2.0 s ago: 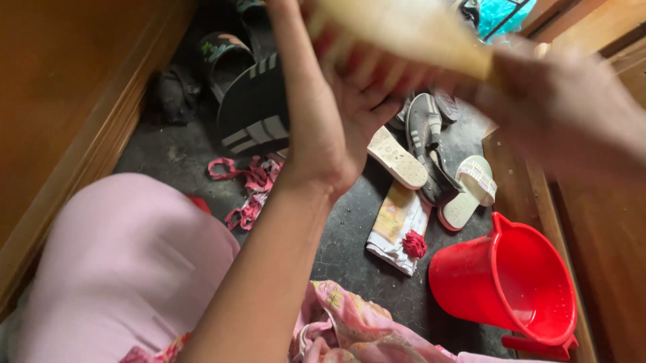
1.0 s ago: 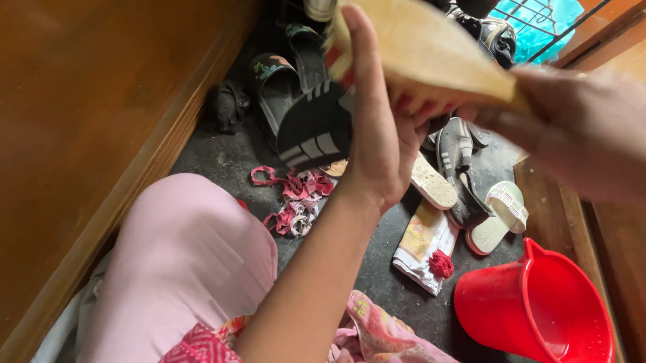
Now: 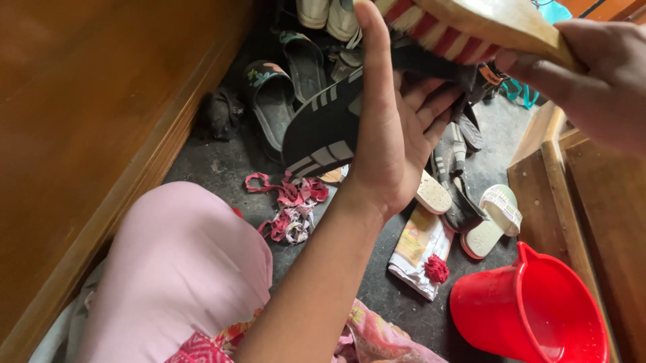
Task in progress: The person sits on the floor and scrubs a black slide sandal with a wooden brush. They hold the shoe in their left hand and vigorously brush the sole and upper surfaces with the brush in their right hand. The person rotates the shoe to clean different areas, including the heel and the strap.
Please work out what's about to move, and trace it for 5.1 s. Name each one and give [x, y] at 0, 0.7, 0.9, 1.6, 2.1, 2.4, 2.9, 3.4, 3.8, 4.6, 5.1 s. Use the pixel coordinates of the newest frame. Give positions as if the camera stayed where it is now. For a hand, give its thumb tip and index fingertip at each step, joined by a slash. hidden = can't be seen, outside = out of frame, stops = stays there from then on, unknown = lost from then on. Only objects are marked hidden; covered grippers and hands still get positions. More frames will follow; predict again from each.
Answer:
black slip-on shoe with grey stripes: [333, 121] [336, 168] [335, 157] [426, 153] [377, 185] [357, 142] [359, 158] [343, 153] [353, 158] [385, 171] [390, 121]
wooden shoe brush: [490, 25] [444, 83] [474, 41] [426, 105] [428, 110] [425, 188] [390, 71] [417, 190] [390, 85] [459, 93] [450, 90]
left hand: [356, 48]/[412, 42] [358, 46]/[410, 48] [369, 31]/[423, 38] [309, 59]/[388, 56] [346, 61]/[379, 66] [324, 78]/[336, 80] [315, 85]/[326, 86] [296, 98]/[306, 96] [300, 100]/[315, 96] [384, 104]/[375, 96] [359, 91]/[383, 92]
right hand: [507, 66]/[528, 73] [488, 143]/[524, 148] [499, 90]/[529, 109] [466, 172]/[495, 166] [465, 166]/[477, 161] [457, 227]/[465, 223] [424, 129]/[451, 124] [447, 227]/[470, 216] [425, 130]/[458, 136] [471, 137]/[480, 162] [467, 154]/[487, 168]

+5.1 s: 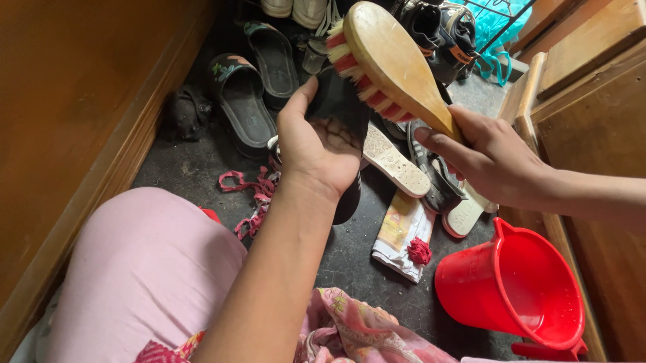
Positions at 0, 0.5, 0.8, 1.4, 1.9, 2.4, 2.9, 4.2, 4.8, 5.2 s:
black slip-on shoe with grey stripes: [345, 109] [350, 127] [359, 117] [366, 121] [402, 180] [390, 174] [397, 167] [386, 183] [336, 158] [327, 106]
wooden shoe brush: [402, 73] [401, 70] [433, 58] [511, 1] outside [443, 21] [397, 55] [391, 79] [447, 54] [455, 37]
left hand: [310, 79]/[335, 79] [329, 75]/[348, 70] [346, 69]/[362, 70] [347, 81]/[362, 90] [399, 129]/[401, 142] [385, 128]/[395, 133] [385, 122]/[393, 130] [340, 149]/[364, 153] [372, 148]/[385, 157] [381, 98]/[370, 95]
right hand: [423, 137]/[445, 149] [424, 141]/[441, 138] [459, 126]/[463, 124] [456, 67]/[475, 83] [438, 57]/[484, 82] [430, 85]/[476, 104] [405, 128]/[425, 138] [398, 150]/[429, 173] [438, 104]/[458, 112] unknown

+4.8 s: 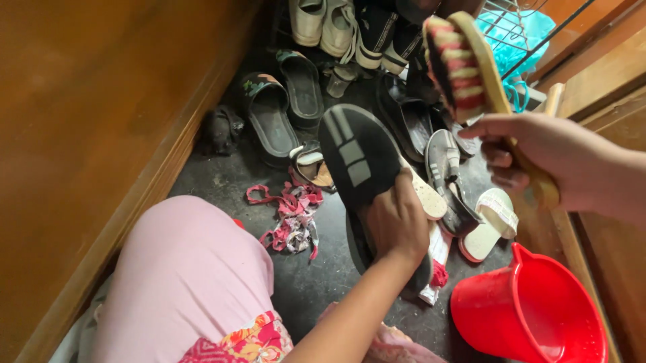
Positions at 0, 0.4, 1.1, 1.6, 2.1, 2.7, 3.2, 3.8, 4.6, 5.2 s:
black slip-on shoe with grey stripes: [368, 176] [371, 130] [385, 183] [395, 183] [393, 172] [420, 204] [363, 146] [388, 204] [403, 205] [393, 156]
wooden shoe brush: [482, 86] [490, 70] [503, 45] [471, 76] [472, 70] [469, 67] [437, 70] [417, 102] [401, 96] [410, 107]
left hand: [405, 169]/[415, 178] [427, 127]/[410, 121] [388, 124]/[395, 135] [382, 115]/[396, 137] [372, 103]/[395, 137] [354, 145]/[403, 145] [330, 120]/[357, 117] [283, 92]/[362, 89] [294, 87]/[386, 72] [307, 87]/[375, 85]

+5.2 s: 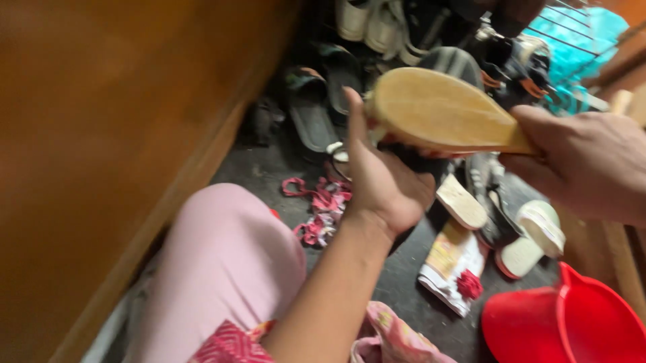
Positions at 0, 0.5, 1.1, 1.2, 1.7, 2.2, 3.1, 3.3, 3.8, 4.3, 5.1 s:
black slip-on shoe with grey stripes: [429, 163] [432, 165] [424, 153] [429, 141] [435, 148] [428, 160] [417, 172] [419, 175] [418, 190] [419, 183] [421, 161]
wooden shoe brush: [449, 114] [444, 115] [460, 92] [491, 53] [480, 77] [458, 103] [434, 131] [443, 122] [434, 152] [431, 137] [490, 65]
left hand: [347, 92]/[415, 92] [353, 104]/[439, 86] [338, 93]/[424, 78] [339, 87]/[432, 70] [349, 106]/[433, 89] [342, 110]/[436, 97] [336, 108]/[426, 101] [336, 109]/[432, 99] [338, 119]/[414, 114] [334, 118]/[418, 107] [336, 116]/[440, 105]
right hand: [509, 147]/[527, 136] [510, 160]/[525, 145] [514, 149]/[532, 135] [526, 116]/[540, 106] [518, 136]/[541, 126] [496, 152]/[524, 145] [489, 175]/[510, 164] [488, 168]/[510, 161] [471, 204]/[478, 180] [476, 175]/[511, 186] [505, 106]/[523, 130]

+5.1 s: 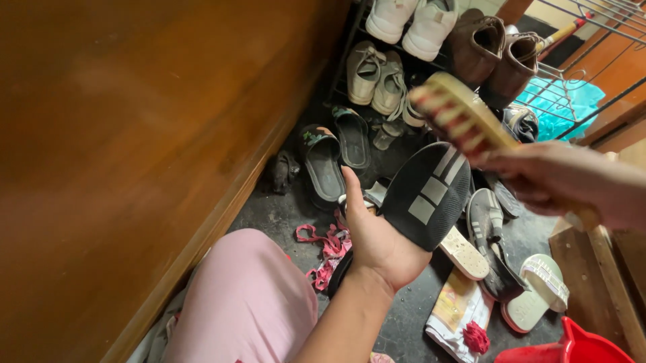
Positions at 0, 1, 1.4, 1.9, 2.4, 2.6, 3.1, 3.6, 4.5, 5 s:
black slip-on shoe with grey stripes: [419, 207] [422, 212] [419, 226] [428, 222] [421, 226] [423, 239] [418, 219] [411, 214] [418, 208] [418, 232]
wooden shoe brush: [474, 121] [457, 143] [424, 187] [439, 173] [434, 187] [425, 202] [437, 175] [434, 163] [452, 141] [418, 191]
left hand: [342, 166]/[433, 157] [348, 163]/[438, 156] [345, 170]/[415, 159] [350, 164]/[433, 155] [349, 167]/[427, 160] [344, 176]/[414, 167] [343, 164]/[419, 153] [337, 164]/[417, 153] [340, 163]/[423, 148] [338, 170]/[405, 162]
right hand: [490, 156]/[508, 177] [479, 173]/[518, 186] [458, 215]/[487, 225] [472, 197]/[505, 207] [470, 211]/[493, 228] [465, 225]/[488, 238] [471, 203]/[501, 219] [469, 189]/[499, 203] [479, 172]/[506, 198] [461, 221]/[487, 239]

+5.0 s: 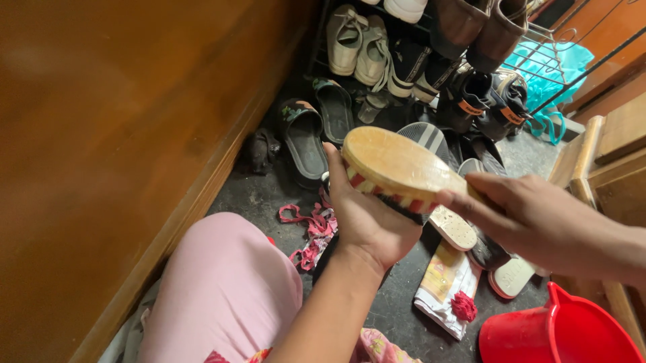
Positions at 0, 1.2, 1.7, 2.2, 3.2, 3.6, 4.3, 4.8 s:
black slip-on shoe with grey stripes: [409, 212] [412, 210] [401, 197] [412, 164] [354, 184] [301, 241] [355, 170] [384, 136]
wooden shoe brush: [409, 169] [417, 165] [421, 156] [461, 126] [454, 115] [386, 184] [503, 101] [453, 119]
left hand: [322, 150]/[394, 139] [328, 143]/[402, 132] [312, 151]/[400, 146] [308, 127]/[409, 112] [492, 236]/[469, 206] [424, 186]/[426, 165] [423, 188]/[414, 171] [301, 93]/[362, 104]
right hand: [453, 199]/[481, 216] [479, 205]/[506, 212] [477, 203]/[506, 198] [488, 175]/[499, 178] [515, 146]/[535, 155] [492, 229]/[520, 209] [520, 109]/[515, 108] [489, 164]/[475, 157]

